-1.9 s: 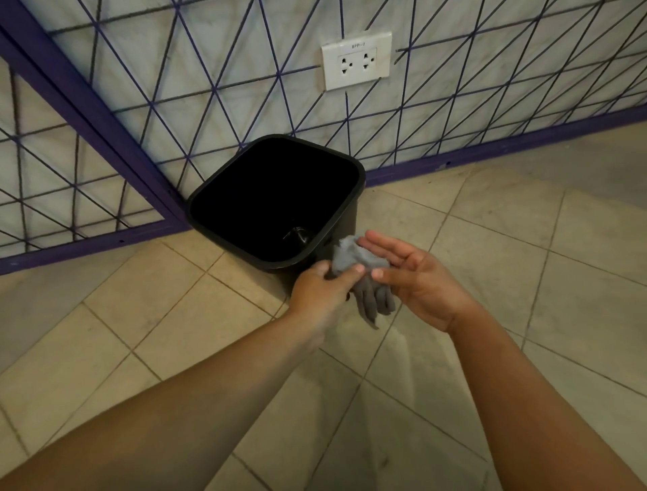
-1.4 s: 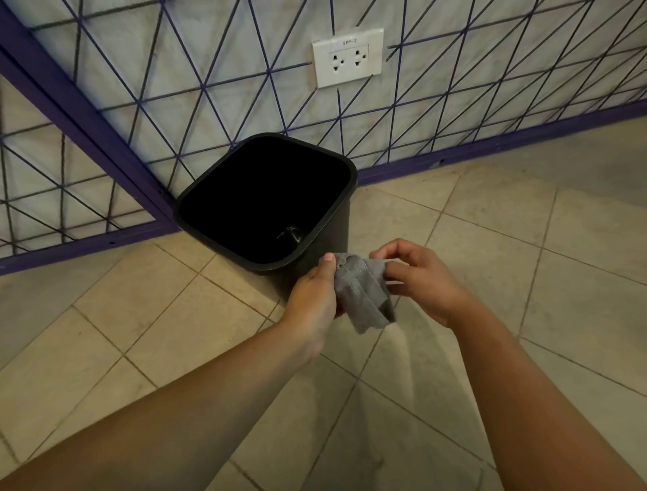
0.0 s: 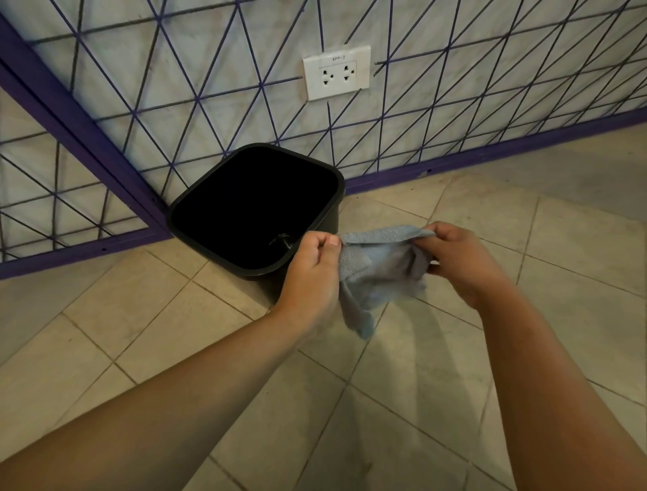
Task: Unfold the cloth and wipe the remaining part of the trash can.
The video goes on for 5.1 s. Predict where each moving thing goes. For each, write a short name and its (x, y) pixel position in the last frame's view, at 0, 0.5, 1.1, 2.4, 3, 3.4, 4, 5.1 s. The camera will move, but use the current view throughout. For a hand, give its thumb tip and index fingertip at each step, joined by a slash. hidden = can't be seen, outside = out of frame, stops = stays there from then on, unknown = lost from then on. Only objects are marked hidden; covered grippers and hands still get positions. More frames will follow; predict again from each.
black plastic trash can: (263, 223) (263, 223) (263, 223) (263, 223) (266, 217) (266, 213) (272, 206) (269, 208)
gray cloth: (379, 271) (412, 323) (382, 302) (401, 287) (375, 281) (326, 244) (341, 218) (344, 216)
left hand: (334, 233)/(344, 247) (387, 268)/(387, 280) (353, 323)/(357, 279) (404, 235)/(399, 245) (324, 208)/(287, 214) (324, 236)/(302, 266) (329, 225)/(324, 259) (322, 250)/(297, 264)
right hand: (413, 238)/(410, 245) (418, 256)/(400, 280) (415, 276)/(406, 284) (384, 272)/(355, 271) (386, 265)/(370, 266) (324, 245)/(320, 236) (337, 218)/(344, 198) (344, 212)/(332, 217)

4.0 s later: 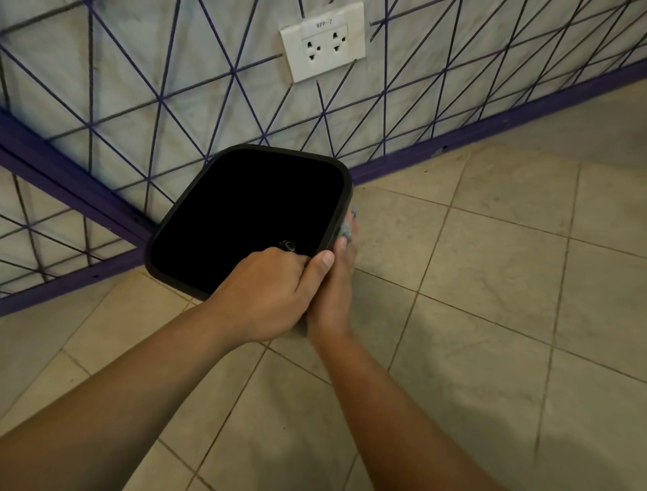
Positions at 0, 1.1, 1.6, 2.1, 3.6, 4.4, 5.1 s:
black plastic trash can: (258, 231) (255, 232) (253, 235) (254, 234) (242, 244) (237, 241) (244, 261)
gray cloth: (347, 229) (351, 219) (336, 267) (342, 278) (356, 286) (349, 297) (393, 283)
left hand: (332, 248)/(330, 284) (327, 276)/(298, 297) (337, 260)/(301, 297) (332, 252)/(296, 287) (337, 245)/(291, 282) (322, 251)/(280, 280) (316, 267)/(272, 296)
right hand: (342, 231)/(348, 202) (350, 216)/(336, 220) (318, 286)/(337, 247) (344, 285)/(334, 281) (365, 262)/(392, 250) (354, 303)/(349, 292) (411, 276)/(412, 276)

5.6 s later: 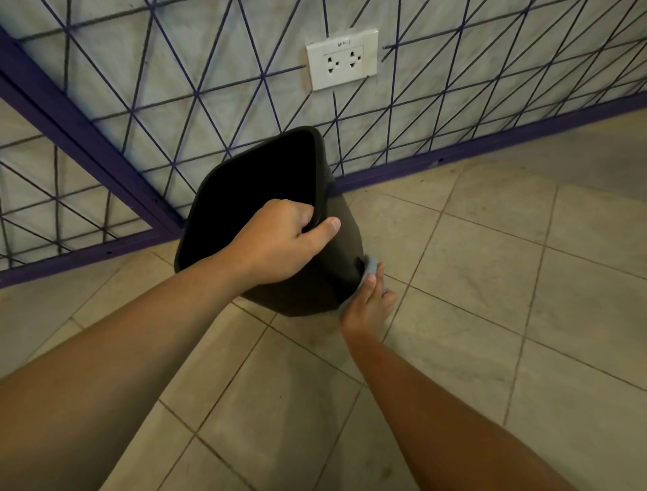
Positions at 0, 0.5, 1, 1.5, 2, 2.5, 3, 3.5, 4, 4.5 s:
black plastic trash can: (275, 224) (274, 221) (274, 225) (271, 225) (293, 219) (288, 203) (283, 199) (277, 214) (274, 237) (274, 230)
gray cloth: (363, 276) (367, 277) (388, 255) (349, 301) (415, 278) (393, 286) (340, 242) (356, 258) (381, 256) (312, 249)
left hand: (338, 217)/(304, 245) (333, 214)/(296, 242) (336, 244)/(303, 263) (325, 234)/(286, 258) (320, 281)/(291, 281) (301, 246)/(287, 194) (351, 206)/(340, 230) (327, 205)/(301, 230) (313, 190)/(289, 222) (328, 184)/(308, 223)
right hand: (373, 274)/(384, 268) (377, 282)/(362, 288) (413, 245)/(410, 240) (351, 298)/(358, 294) (434, 278)/(417, 277) (390, 290)/(395, 294) (309, 247)/(340, 217) (374, 251)/(376, 244) (394, 238)/(414, 237) (302, 271)/(308, 228)

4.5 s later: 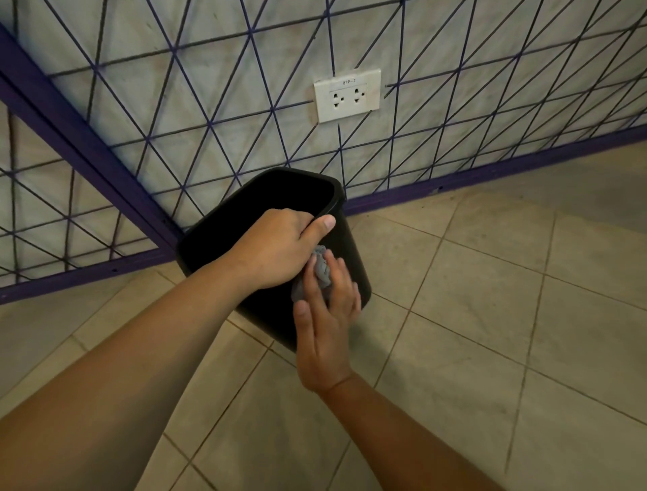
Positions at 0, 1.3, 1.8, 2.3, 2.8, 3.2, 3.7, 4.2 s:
black plastic trash can: (278, 255) (286, 249) (295, 224) (293, 212) (287, 209) stops
gray cloth: (314, 275) (338, 350) (404, 291) (392, 285) (396, 246) (422, 247) (416, 226) (399, 229)
left hand: (331, 214)/(311, 250) (345, 240)/(310, 254) (332, 247)/(320, 250) (332, 235)/(315, 232) (374, 224)/(364, 200) (418, 219)/(416, 226) (410, 212)/(404, 222) (391, 234)/(384, 227)
right hand: (304, 298)/(312, 255) (358, 319)/(340, 322) (420, 266)/(404, 272) (399, 258)/(385, 260) (407, 221)/(377, 205) (430, 221)/(426, 203) (420, 212)/(425, 206) (414, 230)/(415, 216)

